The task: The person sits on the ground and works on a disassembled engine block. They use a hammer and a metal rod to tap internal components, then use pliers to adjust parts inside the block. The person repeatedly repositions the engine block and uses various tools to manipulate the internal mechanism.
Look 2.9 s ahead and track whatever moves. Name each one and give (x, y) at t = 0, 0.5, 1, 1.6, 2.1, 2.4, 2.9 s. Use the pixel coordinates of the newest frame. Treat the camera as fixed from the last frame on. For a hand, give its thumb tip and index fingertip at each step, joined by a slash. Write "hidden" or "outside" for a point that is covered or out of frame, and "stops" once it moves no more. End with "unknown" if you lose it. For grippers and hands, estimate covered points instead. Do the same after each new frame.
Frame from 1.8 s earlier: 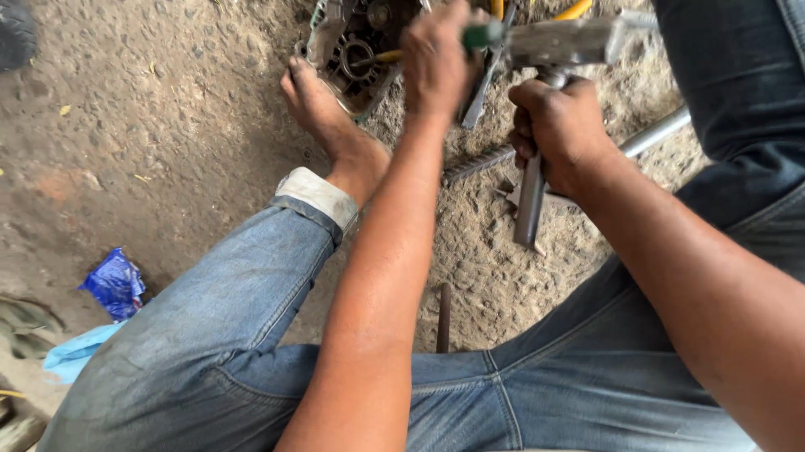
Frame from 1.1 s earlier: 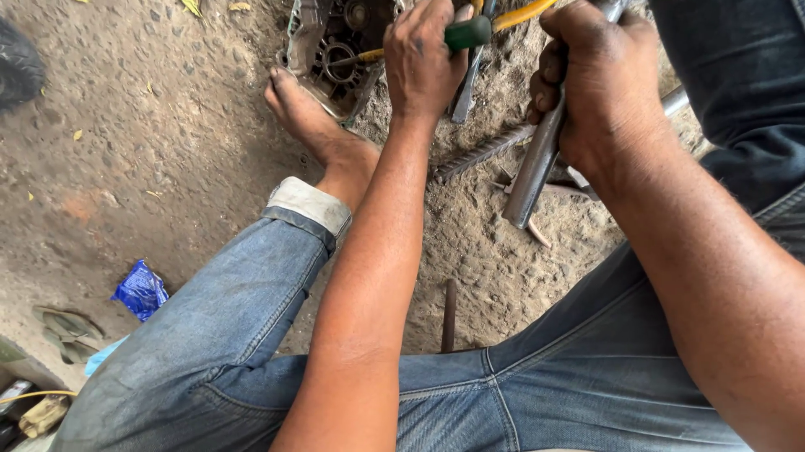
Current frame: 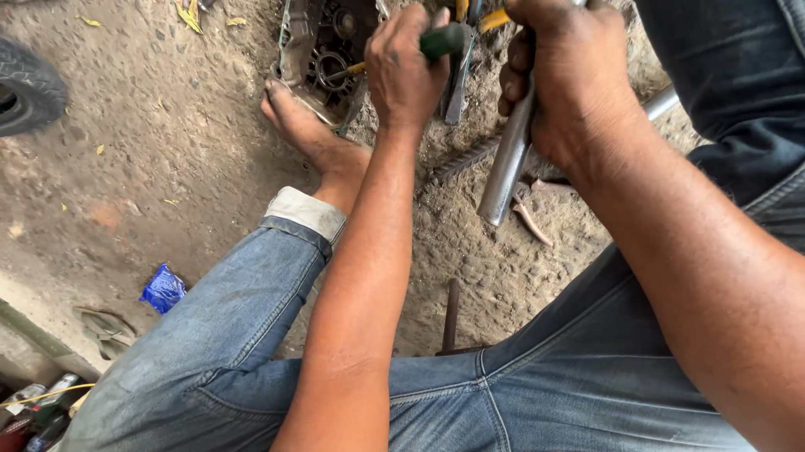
large steel-handled hammer: (533, 100) (534, 105) (532, 103) (526, 118) (550, 108) (566, 94) (533, 115)
left hand: (437, 15)/(428, 38) (452, 15)/(442, 33) (453, 18)/(442, 21) (455, 21)/(448, 7) (448, 24)/(442, 23) (453, 24)/(442, 33) (448, 29)/(438, 21)
right hand: (516, 7)/(519, 17) (519, 20)/(529, 21) (520, 22)/(529, 20) (494, 93)/(503, 93) (547, 8)/(560, 34) outside/(577, 20) (507, 53)/(519, 59)

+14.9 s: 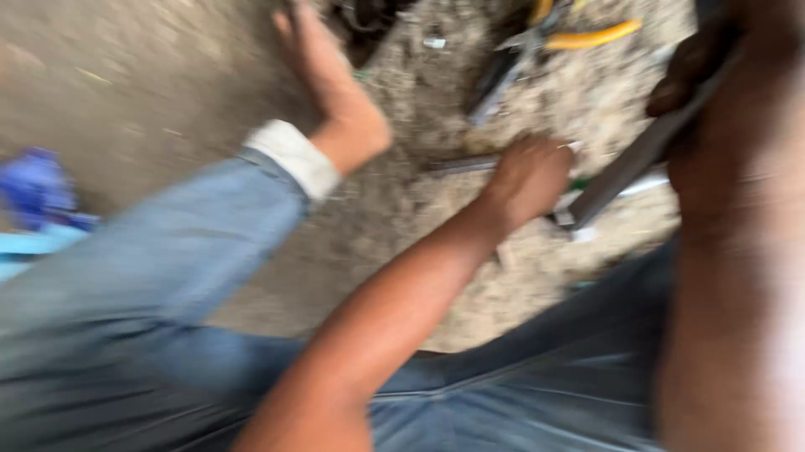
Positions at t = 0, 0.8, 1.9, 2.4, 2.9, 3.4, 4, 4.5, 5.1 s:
large steel-handled hammer: (679, 119) (701, 83) (726, 74) (782, 108) (763, 90) (791, 78) (778, 60) (725, 86) (686, 67)
green-handled screwdriver with yellow shaft: (541, 169) (485, 158) stops
long metal rod with green collar: hidden hidden outside outside outside outside (593, 110) outside (478, 26)
flat grey metal blade: (499, 85) (508, 42) (445, 17) (451, 47) stops
left hand: (555, 170)/(565, 170) (487, 72)/(471, 29) (477, 53)/(460, 51) (487, 103)/(476, 83) (519, 132)/(499, 123) (672, 49)/(701, 11) (546, 148)/(539, 146) outside (615, 24)/outside

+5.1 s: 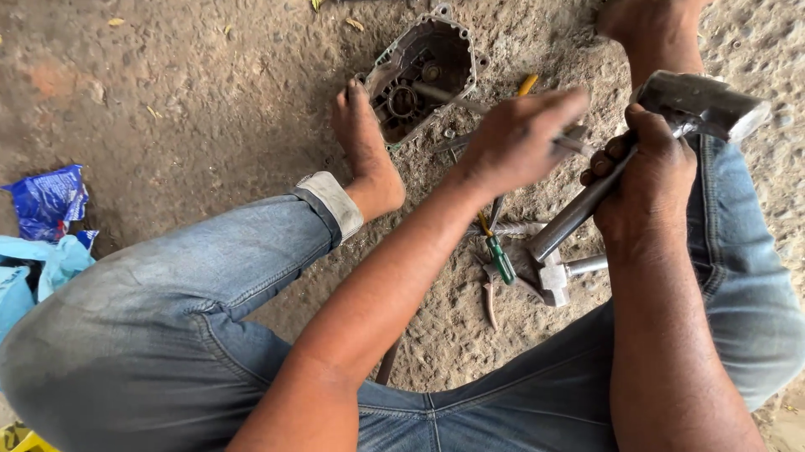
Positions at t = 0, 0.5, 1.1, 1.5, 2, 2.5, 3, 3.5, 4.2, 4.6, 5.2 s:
large steel-handled hammer: (629, 163) (610, 159) (606, 157) (603, 156) (604, 157) (603, 155) (601, 158) (599, 155) (591, 157) (612, 144) (623, 146)
long metal rod with green collar: (501, 118) (457, 111) (450, 111) (437, 108) (446, 112) (458, 110) (464, 108) (479, 96) (474, 92) (480, 75) (484, 80)
left hand: (581, 131)/(585, 111) (521, 116)/(537, 101) (523, 114)/(528, 95) (517, 104)/(522, 94) (523, 109)/(523, 110) (533, 104)/(535, 100) (539, 107)/(544, 78) (565, 95)/(563, 72) (546, 82)/(549, 69) (540, 46)/(540, 43) (548, 54)/(552, 26)
right hand: (638, 111)/(634, 114) (609, 111)/(613, 117) (604, 111)/(609, 120) (600, 108)/(609, 114) (602, 108)/(607, 117) (598, 108)/(602, 115) (595, 112)/(598, 120) (595, 107)/(600, 116) (584, 107)/(587, 118) (601, 95)/(609, 108) (623, 90)/(624, 107)

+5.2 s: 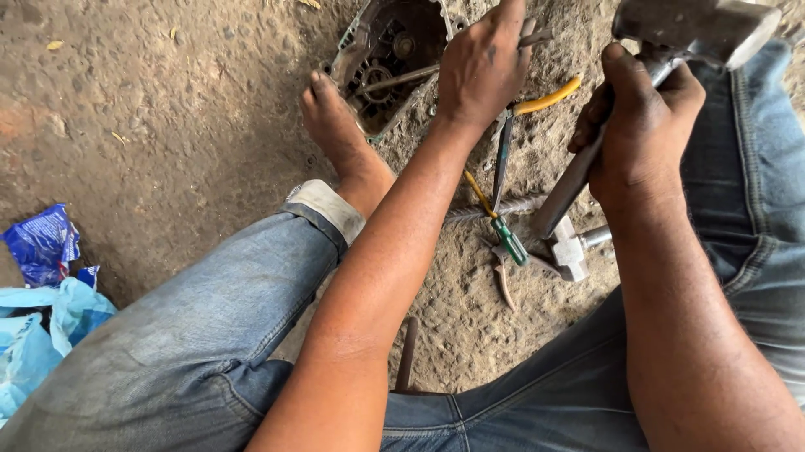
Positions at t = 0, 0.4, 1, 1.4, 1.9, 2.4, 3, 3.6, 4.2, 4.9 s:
large steel-handled hammer: (623, 113) (618, 111) (657, 83) (649, 98) (684, 84) (731, 92) (713, 103) (638, 155) (667, 139) (760, 140)
long metal rod with green collar: (454, 64) (463, 61) (463, 43) (460, 49) (462, 47) (463, 53) (468, 83) (463, 84) stops
left hand: (524, 13)/outside (538, 16)/(535, 7) (534, 3)/(527, 4) (519, 13)/(511, 2) (529, 15)/(521, 4) (535, 15)/outside (544, 75)/(544, 58) (540, 67)/(519, 81) (543, 67)/(524, 77) (533, 82)/(520, 76)
right hand: (616, 49)/(619, 68) (613, 50)/(617, 68) outside/(679, 8) (668, 15)/(674, 35) (717, 10)/(693, 47) (779, 36)/(735, 73) (794, 42)/(728, 83) (635, 94)/(632, 115) (682, 78)/(672, 90) (748, 79)/(746, 85)

